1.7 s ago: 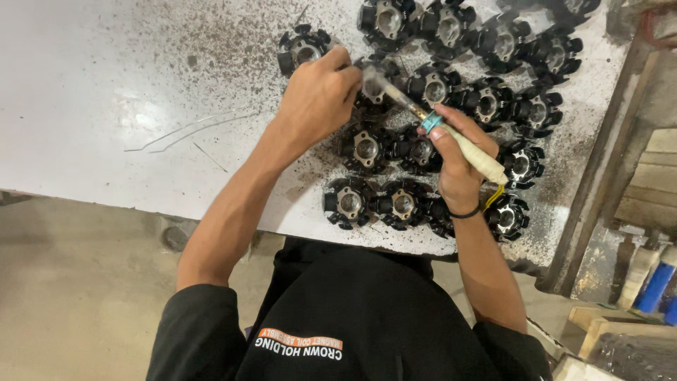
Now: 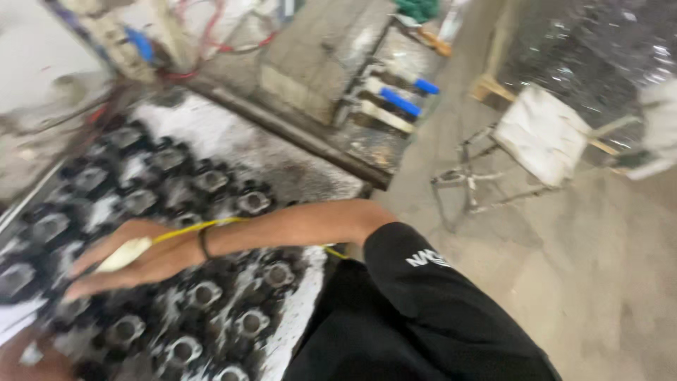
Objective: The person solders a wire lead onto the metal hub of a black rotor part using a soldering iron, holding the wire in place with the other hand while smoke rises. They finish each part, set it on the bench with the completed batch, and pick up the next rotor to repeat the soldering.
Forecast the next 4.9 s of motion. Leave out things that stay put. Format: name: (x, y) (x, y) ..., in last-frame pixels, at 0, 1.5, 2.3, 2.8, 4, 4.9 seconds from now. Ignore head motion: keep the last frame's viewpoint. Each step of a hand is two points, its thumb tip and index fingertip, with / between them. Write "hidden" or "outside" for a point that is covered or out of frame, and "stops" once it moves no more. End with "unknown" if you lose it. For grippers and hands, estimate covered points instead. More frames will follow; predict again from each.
white-handled soldering iron with teal collar: (108, 265) (107, 242) (104, 249) (78, 234) (53, 209) (53, 210)
left hand: (49, 322)/(49, 311) (44, 313)/(46, 311) (40, 318)/(41, 309) (26, 323)/(21, 315) outside outside
right hand: (84, 294)/(72, 284) (95, 245)/(84, 247) (92, 254)/(78, 254) (68, 236)/(49, 236) (37, 217)/(25, 215) (42, 219)/(26, 216)

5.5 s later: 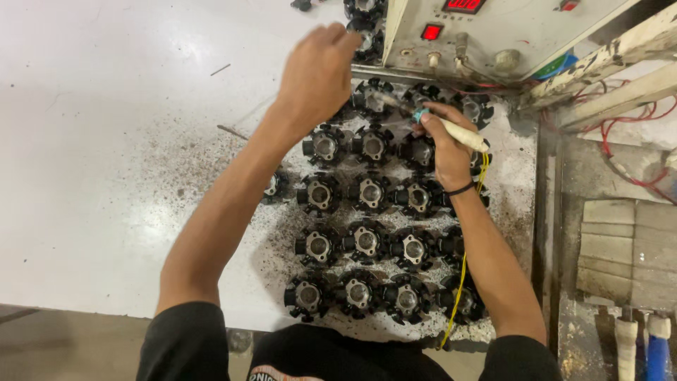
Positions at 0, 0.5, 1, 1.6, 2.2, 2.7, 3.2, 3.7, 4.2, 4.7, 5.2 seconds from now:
white-handled soldering iron with teal collar: (433, 121) (429, 124) (424, 126) (426, 124) (438, 171) (427, 181) (426, 183) (425, 180) (425, 181) (424, 237) (419, 238)
thin solder wire: (259, 108) (286, 111) (286, 113) (288, 114) (276, 136) (266, 155) (288, 169) (288, 170) (290, 169) (269, 215) (277, 209)
left hand: (344, 53)/(353, 47) (361, 95)/(364, 94) (358, 95)/(367, 94) (360, 97)/(365, 94) (353, 145)/(357, 140) (352, 148)/(357, 147) (351, 148)/(359, 146) (351, 147)/(353, 148) (355, 145)/(356, 145) (343, 194)/(349, 188) (346, 201)/(350, 196)
right hand: (425, 118)/(423, 107) (423, 120)/(420, 108) (417, 121)/(414, 109) (420, 119)/(418, 105) (432, 163)/(428, 151) (421, 177)/(417, 164) (420, 177)/(416, 165) (420, 175)/(417, 164) (418, 177)/(416, 163) (420, 235)/(418, 221) (416, 233)/(413, 220)

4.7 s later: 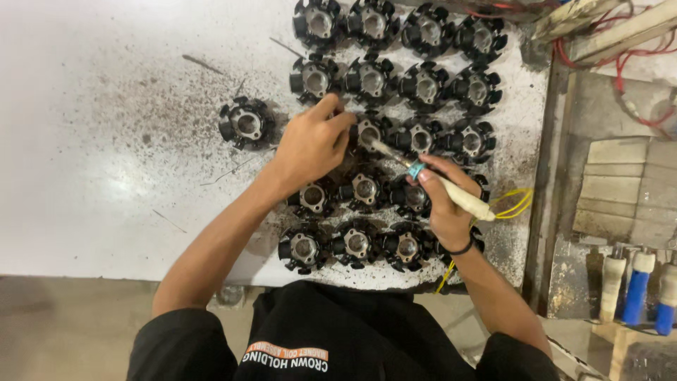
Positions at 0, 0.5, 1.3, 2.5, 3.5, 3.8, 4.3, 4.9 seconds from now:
white-handled soldering iron with teal collar: (431, 178) (426, 178) (426, 181) (421, 244) (422, 242) (421, 241) (425, 241) (414, 301)
thin solder wire: (259, 157) (267, 151) (271, 164) (261, 216) (268, 204) (262, 198) (249, 255) (265, 279)
left hand: (343, 131)/(349, 124) (345, 141)/(349, 134) (344, 143)/(345, 143) (345, 204)/(347, 199) (340, 205)/(340, 202) (346, 202)/(345, 198) (324, 223)/(330, 215) (334, 276)/(339, 259)
right hand: (426, 176)/(424, 161) (423, 173)/(419, 159) (424, 175)/(422, 160) (421, 238)/(417, 223) (422, 238)/(419, 223) (417, 238)/(414, 222) (424, 237)/(422, 220) (414, 299)/(411, 280)

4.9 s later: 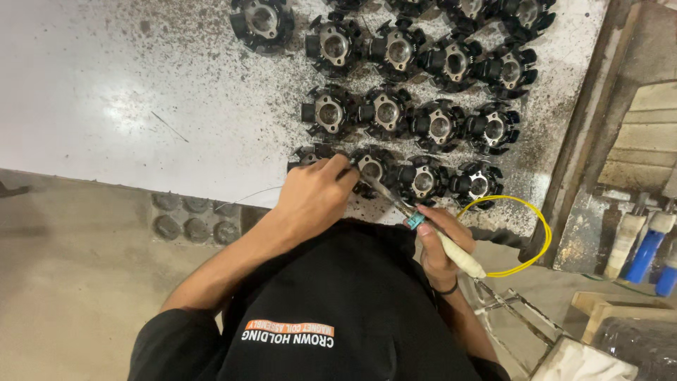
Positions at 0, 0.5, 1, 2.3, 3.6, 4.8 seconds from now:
white-handled soldering iron with teal collar: (424, 228) (425, 227) (425, 228) (622, 249) (608, 239) (608, 239)
blue-handled soldering iron: (655, 235) (655, 235) (655, 235) (655, 235) (513, 228) (462, 258)
thin solder wire: (271, 188) (270, 185) (275, 186) (420, 251) (503, 262) (340, 165)
left hand: (344, 195)/(351, 177) (345, 189)/(358, 174) (345, 188)/(355, 173) (413, 252)/(419, 249) (473, 267)/(502, 267) (406, 182)/(416, 180)
right hand: (424, 226)/(424, 208) (425, 229)/(420, 208) (423, 228)/(422, 207) (603, 262)/(602, 248) (545, 273)/(523, 215) (460, 263)/(459, 242)

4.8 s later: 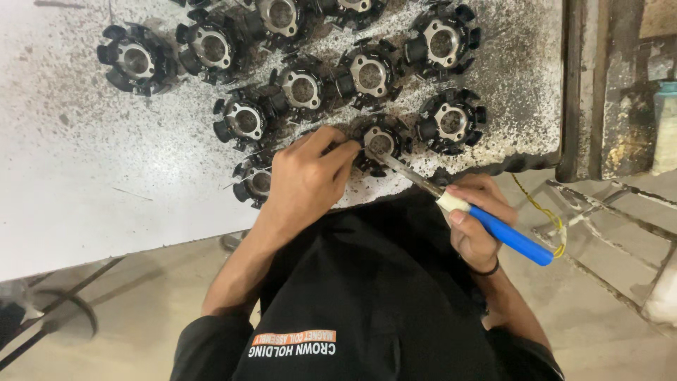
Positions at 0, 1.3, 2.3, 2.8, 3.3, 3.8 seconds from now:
blue-handled soldering iron: (461, 207) (457, 214) (507, 195) (471, 119) (467, 121) (473, 117)
thin solder wire: (259, 173) (273, 186) (266, 189) (260, 141) (258, 148) (265, 140)
left hand: (347, 155)/(355, 148) (349, 166)/(357, 148) (339, 170)/(350, 149) (333, 94)/(342, 78) (336, 96)/(346, 81) (340, 94)/(344, 83)
right hand: (459, 214)/(454, 189) (456, 217)/(448, 195) (515, 203)/(503, 175) (465, 120)/(458, 103) (463, 118)/(454, 104) (473, 117)/(465, 99)

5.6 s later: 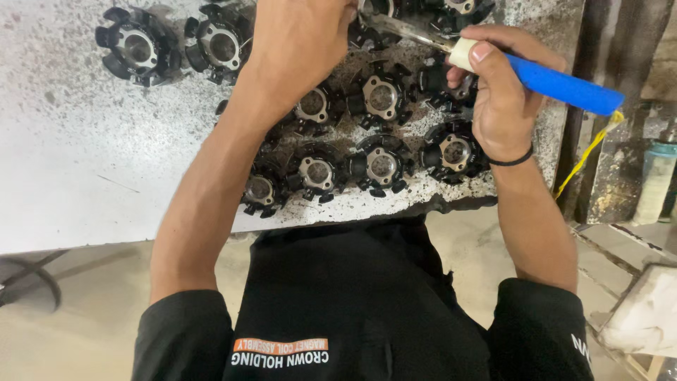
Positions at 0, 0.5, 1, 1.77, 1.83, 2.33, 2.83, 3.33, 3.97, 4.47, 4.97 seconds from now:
blue-handled soldering iron: (481, 59) (482, 61) (490, 57) (476, 161) (474, 161) (562, 95) outside outside outside outside outside
thin solder wire: hidden (244, 51) (252, 85) (263, 136) (263, 138) (301, 28) outside outside outside outside outside
right hand: (483, 52)/(471, 41) (486, 53)/(473, 40) (486, 52)/(474, 37) (473, 156)/(464, 139) (472, 156)/(463, 137) (551, 86)/(534, 62) outside outside outside outside outside

